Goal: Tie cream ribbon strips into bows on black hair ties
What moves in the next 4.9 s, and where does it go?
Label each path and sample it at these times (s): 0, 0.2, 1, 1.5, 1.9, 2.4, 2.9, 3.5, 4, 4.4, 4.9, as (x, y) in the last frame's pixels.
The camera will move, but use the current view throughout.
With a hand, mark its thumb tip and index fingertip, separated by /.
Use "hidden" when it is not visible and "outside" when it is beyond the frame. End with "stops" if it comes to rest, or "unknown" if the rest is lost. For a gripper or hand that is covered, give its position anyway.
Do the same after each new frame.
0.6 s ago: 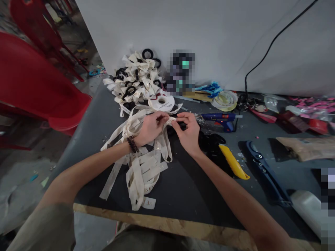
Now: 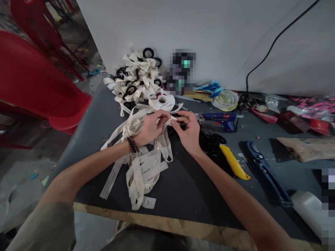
left hand: (164, 117)/(169, 119) (168, 118)/(172, 120) (171, 121)/(164, 119) (170, 120)/(164, 116) (174, 119)/(165, 118) (171, 119)/(169, 118) (175, 122)/(168, 124) (173, 120)/(166, 120) (178, 125)/(168, 118) (176, 120)/(168, 112) (173, 120)/(168, 108)
right hand: (170, 119)/(176, 114) (172, 118)/(177, 114) (171, 118)/(176, 114) (171, 118)/(174, 111) (173, 116)/(177, 113) (171, 118)/(176, 114) (172, 118)/(176, 114) (172, 118)/(174, 115) (175, 116)/(172, 121) (177, 115)/(174, 121) (173, 117)/(174, 116)

